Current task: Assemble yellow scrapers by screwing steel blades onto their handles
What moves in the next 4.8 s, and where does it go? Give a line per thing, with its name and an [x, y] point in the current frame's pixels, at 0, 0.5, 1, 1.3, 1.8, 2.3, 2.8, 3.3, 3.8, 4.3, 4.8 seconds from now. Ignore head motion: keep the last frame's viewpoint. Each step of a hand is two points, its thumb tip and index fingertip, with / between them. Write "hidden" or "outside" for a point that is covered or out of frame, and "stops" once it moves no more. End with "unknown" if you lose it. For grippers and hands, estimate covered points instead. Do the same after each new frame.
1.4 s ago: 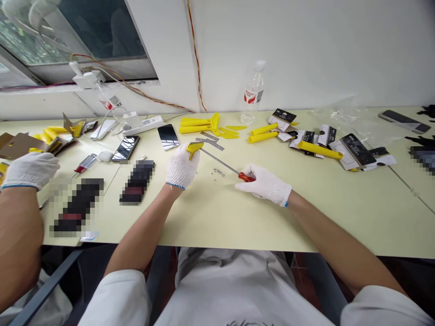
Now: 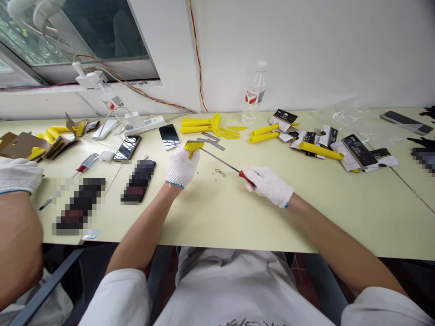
yellow scraper with steel blade: [192, 148] [192, 148] [193, 148] [192, 148] [193, 148] [192, 148] [192, 149] [193, 148] [192, 148] [184, 145] [183, 156]
red-handled screwdriver: [236, 170] [236, 171] [236, 170] [236, 169] [237, 172] [237, 168] [239, 171] [239, 173] [239, 172] [248, 158] [259, 156]
left hand: [193, 151]/[195, 149] [194, 150]/[197, 147] [195, 150]/[198, 149] [195, 150]/[196, 151] [196, 151]/[197, 153] [195, 150]/[196, 152] [195, 151]/[198, 151] [196, 150]/[199, 150] [196, 150]/[199, 148] [191, 146]/[189, 154] [191, 149]/[191, 136]
right hand: [239, 171]/[249, 185] [239, 171]/[247, 186] [236, 182]/[243, 180] [239, 175]/[245, 182] [238, 175]/[248, 186] [241, 173]/[245, 181] [237, 172]/[241, 184] [239, 172]/[241, 184] [239, 171]/[240, 183] [251, 160]/[252, 171] [263, 159]/[265, 161]

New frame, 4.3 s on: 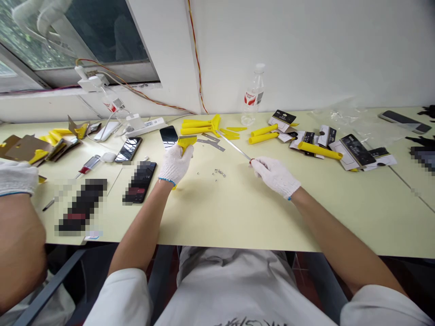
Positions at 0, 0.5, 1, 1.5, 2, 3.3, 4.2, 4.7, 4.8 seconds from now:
yellow scraper with steel blade: [185, 146] [184, 157] [197, 143] [182, 139] [183, 138] [202, 146] [204, 147] stops
red-handled screwdriver: [247, 158] [258, 156] [250, 163] stops
left hand: [191, 147]/[190, 155] [192, 149]/[192, 137] [192, 151]/[195, 135] [180, 147]/[179, 134] [179, 148]/[180, 132] [198, 155]/[204, 146] [201, 155]/[207, 146] [201, 154]/[206, 148] [202, 154]/[207, 150]
right hand: [251, 161]/[252, 171] [263, 160]/[265, 161] [231, 163]/[231, 161] [193, 175]/[197, 171] [194, 172]/[197, 167] [207, 153]/[209, 154] [201, 155]/[215, 157] [205, 152]/[213, 155] [206, 151]/[214, 154]

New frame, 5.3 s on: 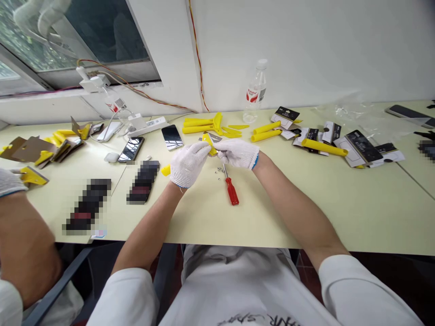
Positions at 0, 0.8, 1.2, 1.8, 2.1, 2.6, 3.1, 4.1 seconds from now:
yellow scraper with steel blade: [207, 146] [199, 144] [199, 144] [195, 144] [196, 145] [200, 146] [201, 147] [222, 162]
red-handled screwdriver: [227, 177] [233, 173] [242, 166] [255, 156] [255, 155] [253, 159] stops
left hand: [204, 151]/[210, 150] [199, 146]/[199, 143] [197, 147]/[197, 143] [194, 146]/[195, 141] [196, 143]/[193, 141] [199, 146]/[195, 144] [202, 148]/[199, 146] [223, 166]/[225, 160]
right hand: [206, 144]/[214, 147] [238, 182]/[240, 181] [248, 174]/[251, 172] [264, 161]/[260, 159] [261, 161]/[261, 158] [227, 172]/[230, 175] [234, 168]/[233, 172] [231, 159]/[232, 163]

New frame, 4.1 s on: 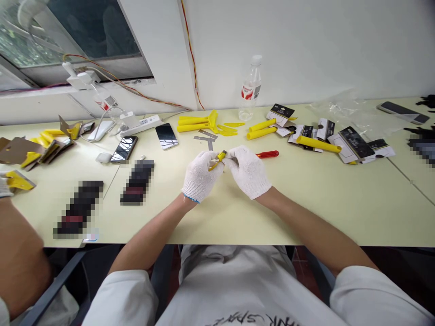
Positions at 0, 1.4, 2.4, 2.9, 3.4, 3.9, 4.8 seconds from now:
yellow scraper with steel blade: [217, 160] [193, 144] stops
red-handled screwdriver: [260, 155] [239, 159] [233, 167] stops
left hand: [219, 165]/[220, 159] [193, 146]/[190, 143] [198, 146]/[192, 145] [200, 147]/[194, 148] [197, 144]/[192, 142] [198, 144]/[193, 140] [194, 147]/[195, 145]
right hand: [227, 158]/[227, 162] [242, 164]/[243, 167] [235, 172]/[239, 179] [233, 174]/[240, 183] [235, 173]/[243, 181] [235, 179]/[245, 178] [233, 180]/[244, 180]

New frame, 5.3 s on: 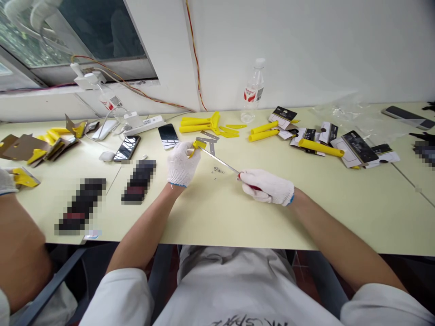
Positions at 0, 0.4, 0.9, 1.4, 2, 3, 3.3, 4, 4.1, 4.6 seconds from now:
right hand: [235, 178]/[243, 186] [237, 172]/[246, 182] [233, 180]/[241, 181] [234, 182]/[243, 178] [237, 176]/[246, 178] [237, 180]/[247, 178] [238, 172]/[242, 177] [237, 177]/[247, 177] [237, 174]/[250, 179] [237, 174]/[244, 179]

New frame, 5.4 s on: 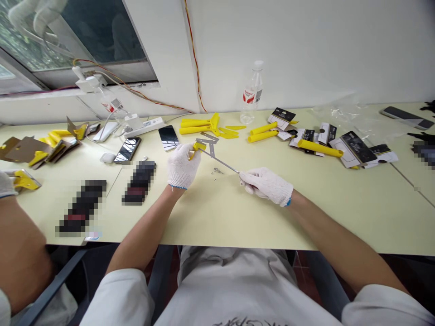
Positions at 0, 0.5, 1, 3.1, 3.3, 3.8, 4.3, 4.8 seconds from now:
yellow scraper with steel blade: [198, 147] [197, 146] [188, 152] [215, 99] [230, 114] [236, 124] [247, 173] [304, 135]
red-handled screwdriver: [237, 172] [237, 173] [254, 162] hidden hidden hidden [285, 162] [285, 162]
black and white cardboard sleeve: [305, 138] [305, 138] [305, 138] [247, 155] [240, 159] [239, 162] [256, 146] [301, 116]
left hand: [195, 153]/[197, 149] [195, 152]/[197, 147] [189, 145]/[186, 140] [207, 86]/[198, 86] [224, 97]/[216, 98] [232, 110]/[217, 112] [258, 144]/[247, 136] [200, 125]/[195, 122]
right hand: [235, 175]/[246, 189] [236, 174]/[243, 186] [260, 165]/[264, 174] [251, 154]/[251, 156] [245, 150]/[243, 156] [244, 151]/[241, 157] [257, 136]/[253, 140] [309, 111]/[306, 111]

